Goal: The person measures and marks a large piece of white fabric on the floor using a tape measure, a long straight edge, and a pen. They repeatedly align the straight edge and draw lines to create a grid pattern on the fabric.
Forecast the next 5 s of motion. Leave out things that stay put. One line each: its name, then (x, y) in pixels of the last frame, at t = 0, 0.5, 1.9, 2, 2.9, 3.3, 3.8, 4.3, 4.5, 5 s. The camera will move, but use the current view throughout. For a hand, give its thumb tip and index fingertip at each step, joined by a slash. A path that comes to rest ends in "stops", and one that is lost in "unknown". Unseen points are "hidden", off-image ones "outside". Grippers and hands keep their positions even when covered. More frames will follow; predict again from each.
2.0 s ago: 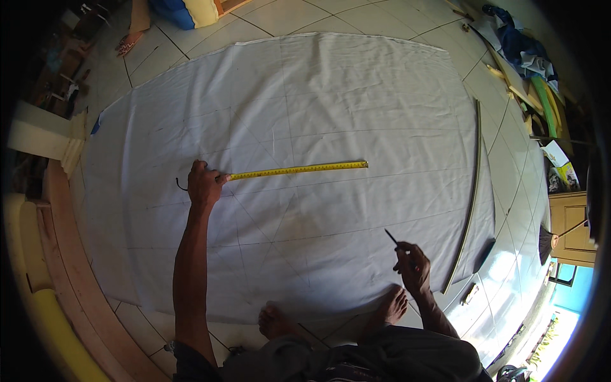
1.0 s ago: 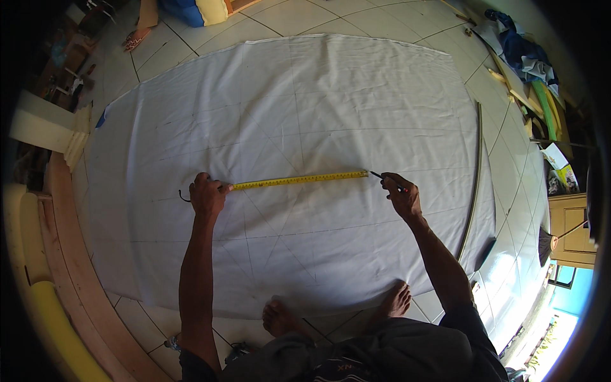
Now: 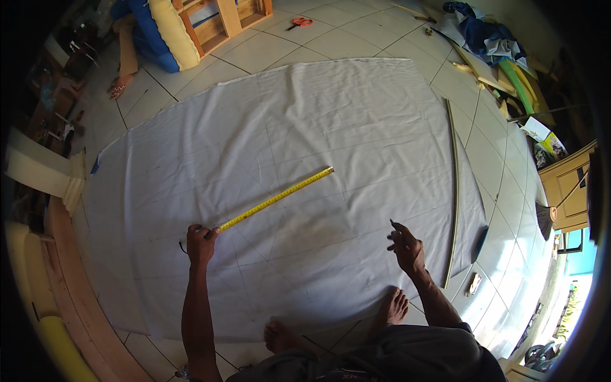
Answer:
teal tape measure with yellow blade: (215, 231) (212, 178) (214, 148) (212, 147) stops
dark blue pen: (397, 231) (396, 209) (435, 157) (435, 158) (337, 124) (329, 120) (373, 142) (330, 126) (329, 124) (378, 142)
left hand: (218, 230)/(208, 234) (214, 181)/(204, 187) (213, 150)/(204, 155) (211, 149)/(202, 154) stops
right hand: (392, 235)/(393, 225) (390, 222)/(393, 207) (424, 170)/(429, 160) (424, 171)/(429, 160) (340, 125)/(340, 121) (330, 121)/(329, 118) (370, 141)/(369, 136) (329, 127)/(329, 123) (328, 126)/(328, 122) (377, 153)/(376, 145)

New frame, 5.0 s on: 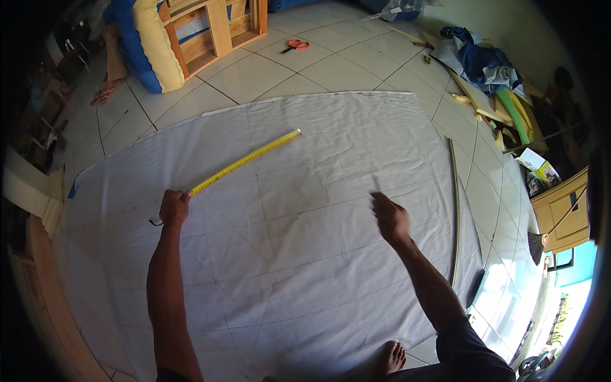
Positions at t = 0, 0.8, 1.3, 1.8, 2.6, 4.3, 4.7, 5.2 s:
teal tape measure with yellow blade: (189, 194) (182, 285) (193, 312) stops
dark blue pen: (380, 193) (387, 262) (355, 266) (356, 285) (355, 286) (335, 188) (359, 287) (357, 280)
long straight edge: (456, 228) (389, 211) (330, 197) (336, 209) (337, 206) (326, 196) (344, 225) (359, 276)
left hand: (189, 193)/(182, 199) (198, 287)/(183, 280) (301, 224)/(294, 206) (319, 223)/(311, 198) (320, 220)/(311, 195) (335, 249)/(320, 204) (327, 254)/(315, 205) (345, 319)/(334, 276)
right hand: (378, 205)/(377, 196) (384, 265)/(388, 257) (333, 293)/(345, 275) (340, 312)/(348, 296) (340, 313)/(348, 297) (323, 186)/(325, 179) (364, 295)/(363, 291) (362, 285)/(361, 283)

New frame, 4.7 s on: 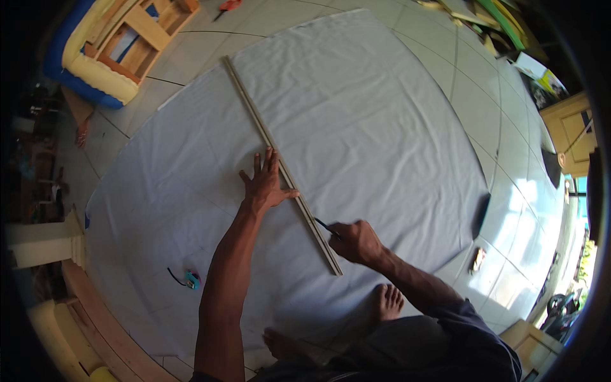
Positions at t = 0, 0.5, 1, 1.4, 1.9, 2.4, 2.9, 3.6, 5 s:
dark blue pen: (327, 228) (325, 221) (406, 287) (363, 249) (370, 249) (386, 239) (386, 238) (388, 240) (370, 281)
long straight edge: (283, 169) (312, 217) (309, 221) (288, 255) (323, 309) (315, 310) (310, 308) (309, 307) (318, 309)
left hand: (298, 198)/(274, 152) (331, 262)/(308, 219) (329, 255)/(317, 219) (291, 259)/(290, 246) (295, 316)/(288, 304) (253, 331)/(242, 324) (246, 327)/(238, 321) (246, 328)/(239, 321) (310, 320)/(313, 306)
right hand: (335, 236)/(334, 232) (331, 226)/(331, 223) (403, 298)/(399, 286) (360, 285)/(362, 265) (383, 272)/(382, 266) (397, 263)/(395, 255) (396, 263)/(396, 254) (398, 264)/(397, 256) (366, 281)/(364, 280)

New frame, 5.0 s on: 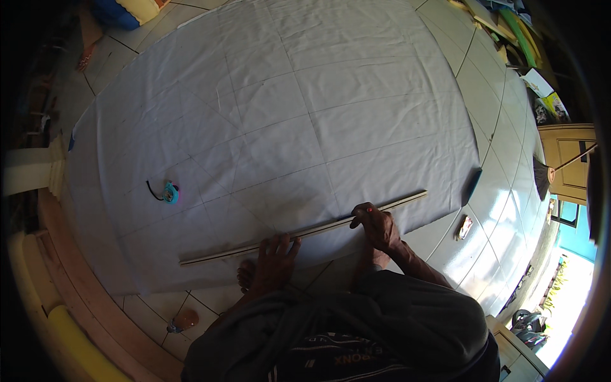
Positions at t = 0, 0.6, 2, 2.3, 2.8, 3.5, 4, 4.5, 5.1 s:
teal tape measure with yellow blade: (171, 193) (171, 193) (324, 219) (269, 207) (240, 191) stops
dark blue pen: (364, 214) (358, 190) (350, 226) (398, 182) (408, 188) (415, 181) (407, 155) (396, 155) (413, 153)
long straight edge: (307, 232) (308, 231) (435, 124) stops
left hand: (290, 257)/(296, 240) (288, 246)/(295, 236) (334, 227)/(320, 204) (271, 209)/(268, 205) (245, 190)/(233, 195) (246, 190)/(235, 195) (245, 191)/(234, 196) (244, 192)/(232, 196) (248, 197)/(235, 200)
right hand: (360, 212)/(357, 212) (360, 224)/(362, 209) (333, 226)/(328, 220) (385, 177)/(381, 171) (398, 175)/(397, 176) (417, 163)/(397, 172) (405, 147)/(398, 145) (390, 153)/(388, 150) (404, 152)/(404, 145)

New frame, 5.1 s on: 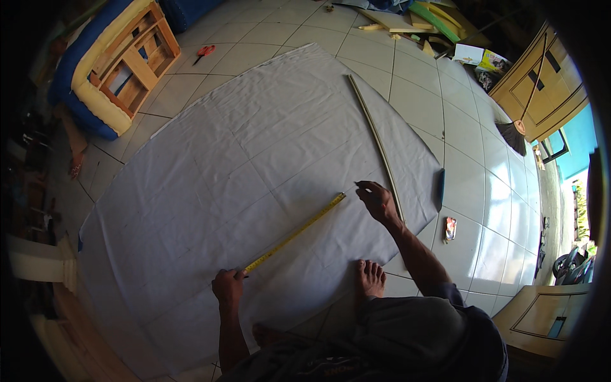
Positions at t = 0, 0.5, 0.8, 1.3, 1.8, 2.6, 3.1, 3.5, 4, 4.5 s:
teal tape measure with yellow blade: (243, 272) (262, 310) (262, 310) (266, 308) (265, 309) (237, 293) (175, 246) (176, 173) (178, 155) (177, 155)
dark blue pen: (368, 189) (392, 238) (391, 238) (392, 235) (393, 236) (382, 222) (393, 182) (351, 152) (283, 89) (273, 85)
left hand: (246, 273)/(236, 278) (265, 310)/(255, 311) (266, 310)/(257, 312) (269, 309)/(259, 313) (269, 309)/(259, 312) (241, 294)/(234, 298) (176, 245)/(170, 254) (178, 172)/(171, 179) (180, 153)/(174, 156) (178, 154)/(173, 157)
right hand: (360, 192)/(359, 186) (382, 230)/(381, 228) (380, 233)/(378, 232) (380, 230)/(379, 231) (380, 230)/(378, 230) (374, 218)/(374, 209) (388, 179)/(386, 174) (341, 151)/(341, 149) (276, 88)/(277, 90) (264, 86)/(264, 89)

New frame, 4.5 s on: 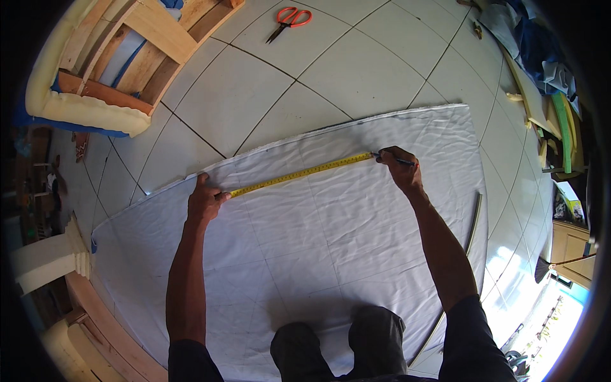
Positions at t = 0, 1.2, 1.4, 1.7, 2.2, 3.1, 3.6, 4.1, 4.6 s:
teal tape measure with yellow blade: (225, 196) (223, 196) (220, 197) (238, 253) hidden hidden hidden hidden hidden
dark blue pen: (398, 160) (396, 156) (418, 189) (452, 301) (430, 309) (403, 322) (409, 306) (399, 325) (346, 366)
long straight edge: (459, 282) (459, 282) (459, 282) (455, 282) (442, 284) (383, 310) (378, 300) (376, 326) (375, 361)
left hand: (227, 197)/(219, 195) (224, 196)/(214, 198) (223, 196)/(213, 197) (238, 252)/(234, 254) (263, 330)/(258, 321) (296, 342)/(293, 339) (301, 363)/(284, 358) (289, 361)/(280, 356) outside
right hand: (386, 154)/(381, 153) (381, 153)/(380, 150) (411, 183)/(411, 174) (444, 289)/(457, 285) (425, 307)/(426, 306) (394, 324)/(395, 317) (401, 312)/(403, 306) (389, 328)/(395, 322) (338, 369)/(339, 365)

